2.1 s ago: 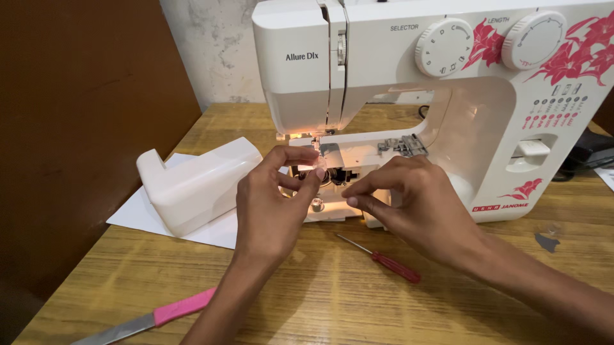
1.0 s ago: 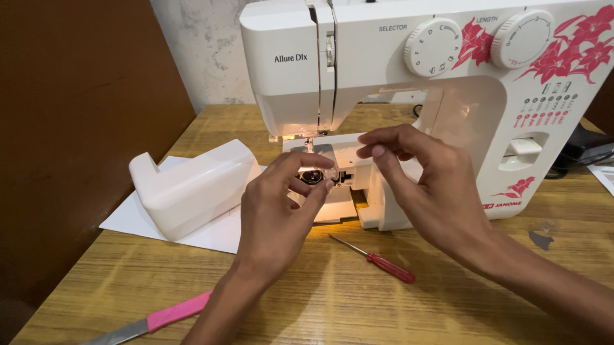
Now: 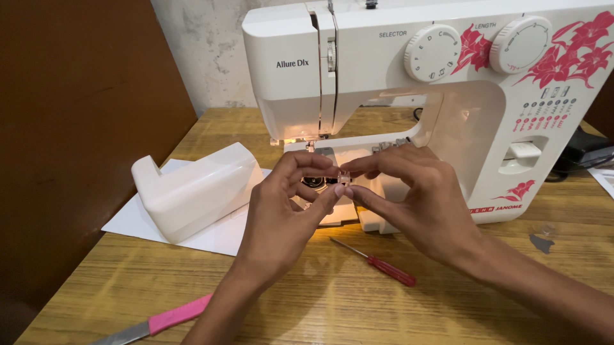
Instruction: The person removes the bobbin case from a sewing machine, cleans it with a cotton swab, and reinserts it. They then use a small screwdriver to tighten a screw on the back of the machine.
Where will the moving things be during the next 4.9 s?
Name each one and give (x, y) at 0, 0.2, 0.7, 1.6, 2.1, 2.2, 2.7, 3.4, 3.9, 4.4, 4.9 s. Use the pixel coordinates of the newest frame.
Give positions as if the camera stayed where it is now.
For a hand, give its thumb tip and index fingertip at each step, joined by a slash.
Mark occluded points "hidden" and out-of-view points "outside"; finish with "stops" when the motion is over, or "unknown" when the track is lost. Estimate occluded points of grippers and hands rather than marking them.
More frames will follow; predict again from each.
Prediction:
clear plastic bobbin: (343, 179) (353, 169) (353, 168) (350, 176) (343, 180) (344, 178) (342, 182) (340, 184) (342, 185) (340, 185) (348, 179)
metal bobbin case: (312, 208) (312, 208) (312, 208) (310, 205) (323, 176) (324, 176) (327, 180) (330, 182) (334, 184) (332, 184) (326, 178)
left hand: (341, 190)/(328, 168) (327, 186)/(317, 175) (326, 220)/(310, 197) (320, 210)/(308, 200) (321, 178)/(322, 170) (326, 181)/(328, 167) (329, 186)/(330, 173) (332, 188)/(332, 177) (335, 194)/(334, 176) (335, 191)/(337, 177) (328, 184)/(332, 170)
right hand: (350, 193)/(350, 171) (360, 184)/(360, 161) (361, 180)/(359, 157) (357, 187)/(354, 166) (349, 193)/(346, 171) (350, 189)/(350, 168) (350, 196)/(350, 175) (351, 201)/(348, 178) (349, 200)/(355, 177) (347, 200)/(348, 174) (351, 186)/(353, 171)

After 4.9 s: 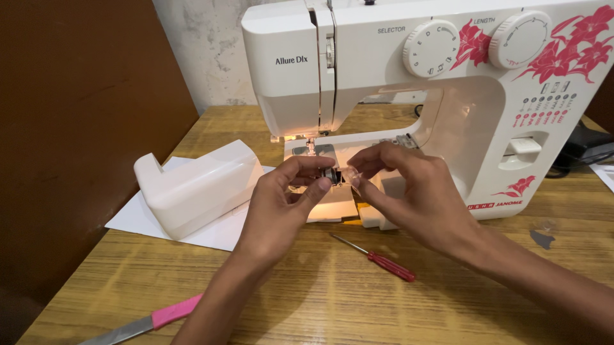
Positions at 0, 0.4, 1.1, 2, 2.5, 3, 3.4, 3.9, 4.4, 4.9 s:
clear plastic bobbin: (351, 175) (347, 181) (348, 188) (348, 188) (345, 186) (343, 185) (343, 184) (342, 186) hidden hidden
metal bobbin case: (329, 174) (333, 178) (340, 183) (338, 185) (334, 185) (333, 185) (332, 184) (336, 185) (336, 184) (331, 181)
left hand: (331, 180)/(335, 166) (333, 184)/(339, 169) (343, 193)/(346, 170) (345, 198)/(345, 175) (341, 196)/(341, 178) (333, 192)/(337, 177) (332, 191)/(334, 176) (337, 191)/(337, 178) (341, 195)/(345, 177) (337, 191)/(337, 175)
right hand: (354, 182)/(356, 167) (357, 188)/(355, 172) (354, 196)/(363, 179) (356, 193)/(356, 176) (349, 205)/(348, 181) (352, 197)/(352, 172) (352, 195)/(352, 171) (350, 199)/(349, 173) (352, 198)/(347, 171) (362, 174)/(360, 150)

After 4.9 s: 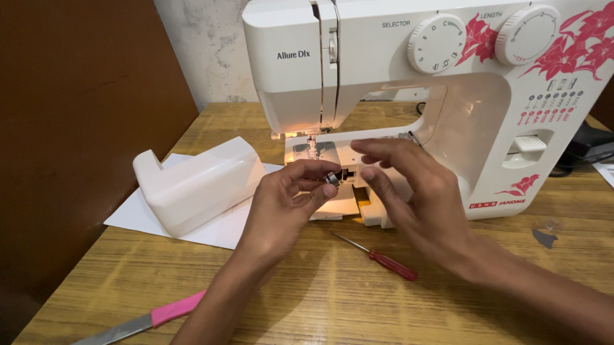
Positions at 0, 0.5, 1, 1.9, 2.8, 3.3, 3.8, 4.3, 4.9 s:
metal bobbin case: (332, 179) (336, 184) (335, 182) (339, 189) (338, 195) (340, 198) (338, 200) (337, 199) (331, 193)
left hand: (338, 190)/(338, 173) (342, 194)/(347, 178) (340, 191)/(345, 178) (346, 201)/(343, 179) (338, 204)/(338, 184) (340, 207)/(338, 186) (340, 209)/(338, 188) (339, 208)/(333, 187) (334, 201)/(327, 184)
right hand: (363, 172)/(362, 148) (357, 191)/(352, 178) (368, 175)/(369, 163) (361, 178)/(368, 165) (360, 180)/(369, 168) (357, 188)/(360, 174) (351, 192)/(356, 179) (347, 200)/(356, 187) (364, 189)/(365, 178)

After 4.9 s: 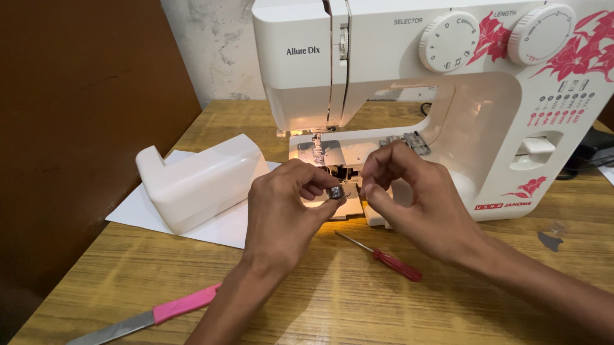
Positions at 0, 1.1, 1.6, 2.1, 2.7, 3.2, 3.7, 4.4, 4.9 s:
right hand: (369, 189)/(369, 178) (362, 196)/(358, 184) (357, 197)/(356, 187) (353, 204)/(355, 194) (356, 204)/(361, 196) (359, 198)/(363, 188) stops

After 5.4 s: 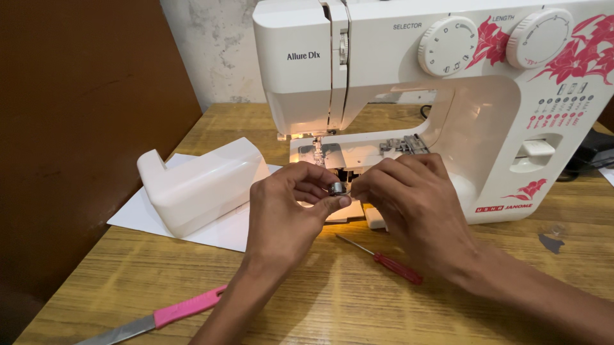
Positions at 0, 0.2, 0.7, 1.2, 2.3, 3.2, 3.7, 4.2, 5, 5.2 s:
metal bobbin case: (337, 189) (337, 189) (336, 189) (334, 190) (336, 188) (333, 177) (340, 180) (336, 179) (334, 175) (334, 172)
left hand: (347, 200)/(334, 185) (347, 201)/(334, 187) (346, 200)/(332, 183) (340, 198)/(331, 181) (346, 198)/(332, 184) (338, 186)/(332, 179) (341, 184)/(344, 171) (335, 182)/(342, 166) (334, 181)/(340, 158) (333, 178)/(341, 159)
right hand: (365, 198)/(361, 190) (369, 202)/(360, 192) (371, 195)/(367, 186) (365, 199)/(363, 190) (371, 183)/(373, 175) (380, 179)/(369, 165) (373, 187)/(362, 173) (368, 199)/(348, 177) (364, 190)/(347, 170) (372, 188)/(350, 171)

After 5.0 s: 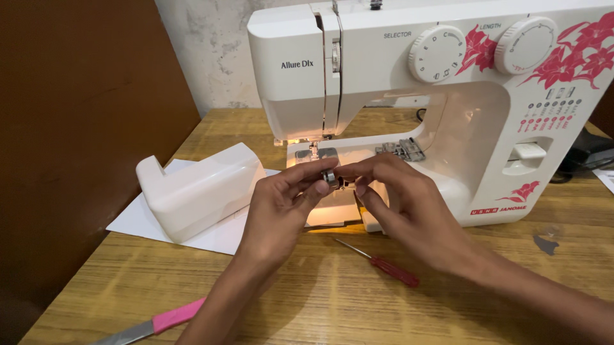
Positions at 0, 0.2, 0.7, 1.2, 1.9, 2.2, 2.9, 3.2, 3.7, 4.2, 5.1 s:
right hand: (359, 192)/(342, 174) (367, 191)/(345, 174) (359, 193)/(338, 181) (367, 185)/(347, 171) (379, 193)/(344, 178) (373, 202)/(336, 179) (373, 182)/(347, 172) (380, 191)/(350, 176) (365, 199)/(337, 175) (374, 182)/(353, 169) (369, 185)/(344, 178)

